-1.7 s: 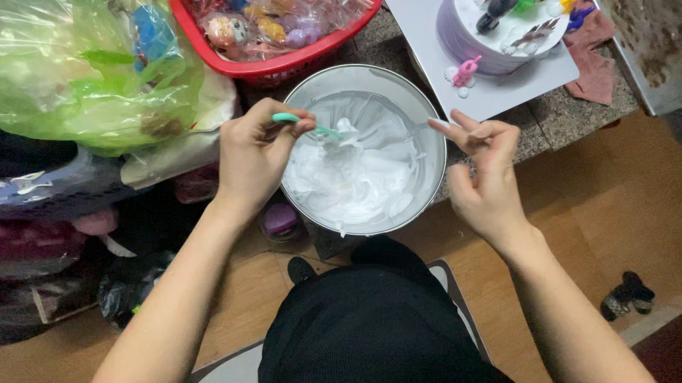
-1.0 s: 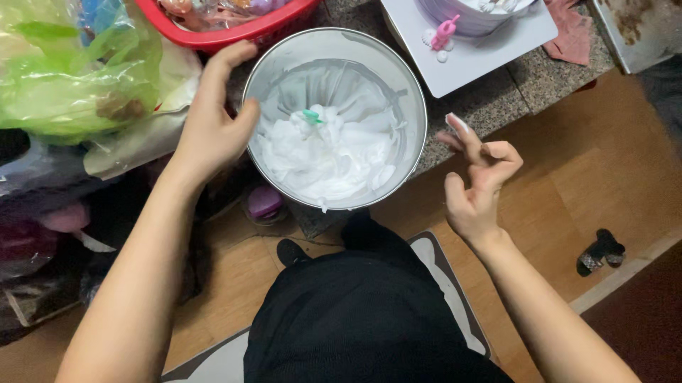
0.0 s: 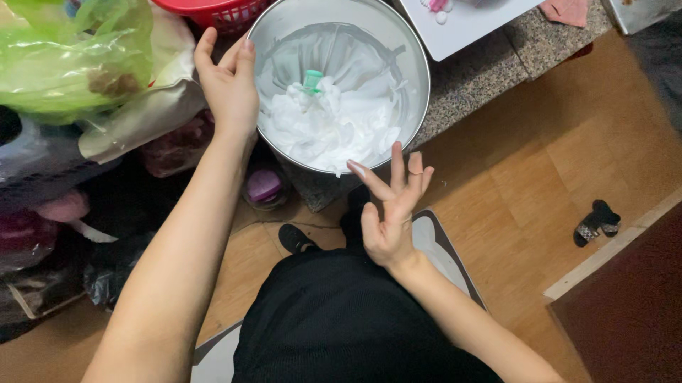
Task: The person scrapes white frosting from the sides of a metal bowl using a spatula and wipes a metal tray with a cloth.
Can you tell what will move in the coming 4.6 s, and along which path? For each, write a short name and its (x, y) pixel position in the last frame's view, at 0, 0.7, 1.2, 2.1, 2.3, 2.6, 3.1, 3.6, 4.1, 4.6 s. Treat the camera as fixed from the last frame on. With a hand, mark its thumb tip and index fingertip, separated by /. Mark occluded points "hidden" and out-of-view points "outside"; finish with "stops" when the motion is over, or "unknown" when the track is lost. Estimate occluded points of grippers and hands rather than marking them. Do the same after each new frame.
metal mixing bowl: (338, 84) (328, 88) (329, 83) (334, 79) (332, 74) (332, 69) (338, 78) stops
mint green spatula: (312, 82) (312, 82) (312, 82) (312, 82) (312, 82) (312, 82) (312, 82) (291, 87) (296, 83) (291, 81)
left hand: (246, 45)/(212, 29) (237, 63)/(197, 52) (237, 61)/(199, 56) (242, 70)/(206, 66) (239, 69)/(205, 66) (241, 73)/(205, 68) (323, 101)/(314, 41) (269, 51)/outside (272, 48)/(209, 2) (263, 45)/(203, 13)
right hand: (371, 209)/(357, 169) (368, 203)/(387, 158) (343, 233)/(380, 151) (365, 199)/(423, 166) (324, 217)/(372, 191) (329, 223)/(376, 184) (411, 174)/(469, 114) (421, 120)/(451, 34) (357, 116)/(417, 36) (348, 147)/(402, 60)

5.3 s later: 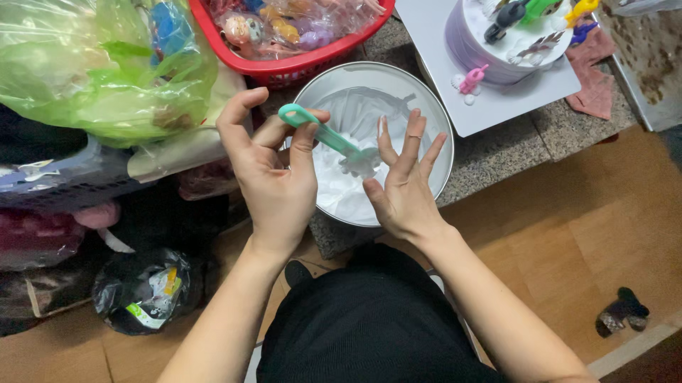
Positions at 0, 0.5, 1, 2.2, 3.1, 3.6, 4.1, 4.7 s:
metal mixing bowl: (369, 144) (369, 144) (369, 144) (369, 144) (362, 144) (353, 146) (353, 142) (363, 139)
mint green spatula: (332, 139) (318, 133) (332, 148) (358, 127) (346, 146) (347, 127) (370, 134) (427, 203)
left hand: (311, 124)/(268, 101) (296, 121)/(252, 112) (319, 132)/(275, 115) (354, 113)/(350, 86) (283, 82)/(282, 70) (273, 91)/(270, 74) (290, 99)/(263, 74) (301, 92)/(275, 67)
right hand: (363, 181)/(397, 120) (357, 221)/(383, 142) (341, 213)/(388, 123) (425, 207)/(490, 157) (368, 138)/(373, 139) (397, 123)/(361, 113) (411, 145)/(396, 130) (458, 237)/(451, 221)

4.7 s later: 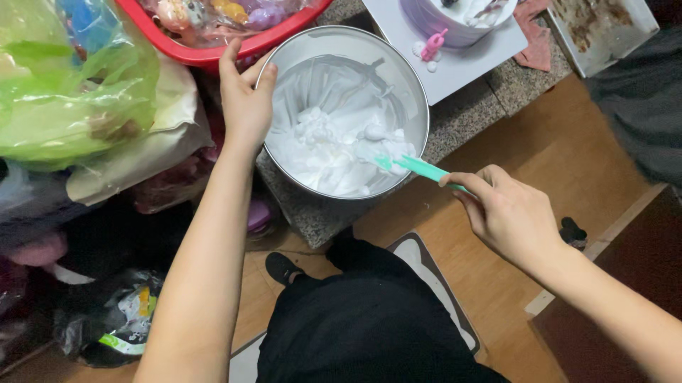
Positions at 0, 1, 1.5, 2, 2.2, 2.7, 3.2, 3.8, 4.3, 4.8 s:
metal mixing bowl: (342, 113) (342, 108) (341, 108) (343, 105) (344, 113) (352, 136) (350, 133) (341, 126) (348, 127) (320, 114)
mint green spatula: (420, 168) (418, 164) (506, 196) (446, 193) (476, 211) (425, 157) (393, 205) (387, 111) (382, 178) (367, 160)
left hand: (272, 67)/(237, 41) (272, 63)/(235, 37) (273, 62)/(235, 36) (273, 62)/(238, 33) (279, 74)/(237, 28) (329, 74)/(309, 28) (336, 78)/(318, 46) (322, 67)/(269, 16) (336, 79)/(290, 30) (245, 95)/(171, 64)
right hand: (458, 195)/(449, 182) (455, 186)/(442, 185) (550, 220)/(536, 217) (472, 238)/(469, 224) (536, 265)/(526, 236) (468, 182)/(447, 158) (427, 215)/(415, 205) (423, 149)/(410, 120) (400, 187)/(393, 175) (394, 174)/(380, 158)

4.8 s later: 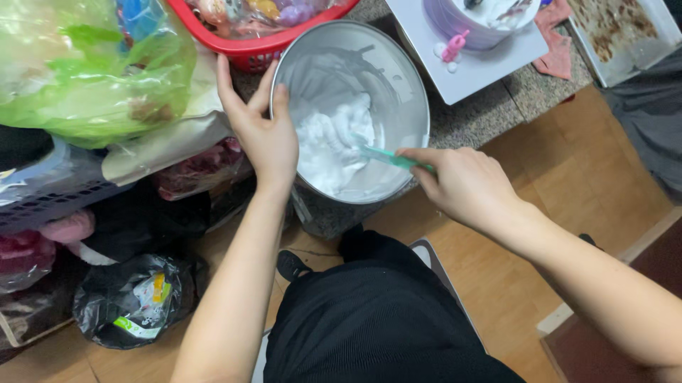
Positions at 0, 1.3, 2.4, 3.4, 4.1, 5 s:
metal mixing bowl: (350, 112) (353, 122) (367, 139) (368, 123) (376, 113) (380, 129)
mint green spatula: (392, 159) (403, 97) (345, 76) (397, 176) (350, 113) (365, 124)
left hand: (282, 89)/(219, 56) (279, 107)/(228, 85) (321, 44)/(306, 27) (301, 117)/(256, 97) (300, 108)/(266, 90) (305, 80)/(278, 59)
right hand: (419, 174)/(405, 157) (433, 100)/(431, 94) (380, 71)/(355, 60) (417, 177)/(415, 168) (378, 118)/(365, 116) (381, 120)/(387, 112)

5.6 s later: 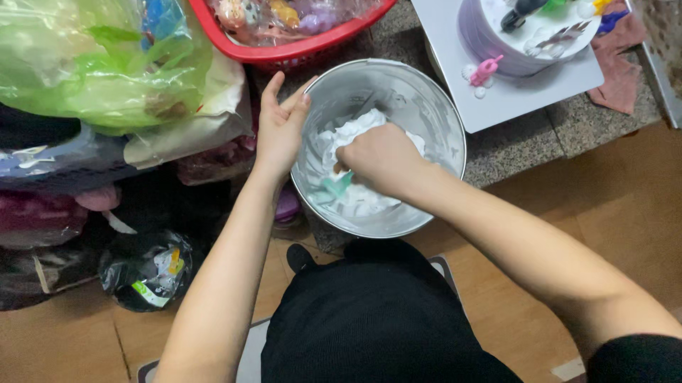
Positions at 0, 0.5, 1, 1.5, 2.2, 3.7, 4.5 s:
metal mixing bowl: (378, 149) (369, 150) (368, 144) (370, 142) (367, 139) stops
mint green spatula: (340, 182) (376, 175) (392, 171) (409, 167) (393, 144) (371, 105) (393, 125)
left hand: (304, 96)/(282, 74) (296, 100)/(274, 78) (291, 99)/(267, 79) (288, 104)/(258, 84) (285, 155)/(260, 138) (286, 150)/(258, 133) (281, 116)/(252, 91)
right hand: (354, 172)/(350, 159) (401, 172)/(396, 156) (405, 158)/(415, 159) (440, 154)/(449, 153) (403, 154)/(412, 158) (406, 121)/(397, 113) (437, 150)/(435, 128)

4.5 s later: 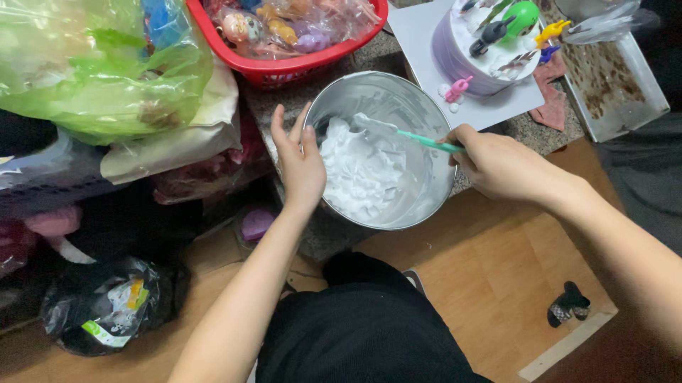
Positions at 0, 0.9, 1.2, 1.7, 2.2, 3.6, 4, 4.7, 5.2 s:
metal mixing bowl: (378, 150) (362, 153) (360, 152) (358, 154) (377, 158) stops
mint green spatula: (413, 137) (517, 215) (484, 189) (451, 189) (459, 175) (419, 171) (401, 168) (425, 188) (422, 182)
tan adhesive bandage: hidden hidden hidden hidden hidden (482, 216) (457, 216) (468, 242) (460, 236)
left hand: (307, 128)/(280, 105) (306, 102)/(272, 69) (303, 102)/(274, 71) (303, 102)/(274, 71) (342, 125)/(336, 96) (448, 210)/(447, 211) (439, 214)/(431, 210) (455, 246)/(436, 233) (453, 238)/(432, 225)
right hand: (455, 158)/(451, 140) (564, 248)/(563, 231) (536, 228)/(527, 223) (496, 220)/(497, 217) (498, 223)/(499, 205) (524, 220)/(493, 213) (472, 232)/(458, 206) (491, 257)/(490, 238) (509, 270)/(499, 258)

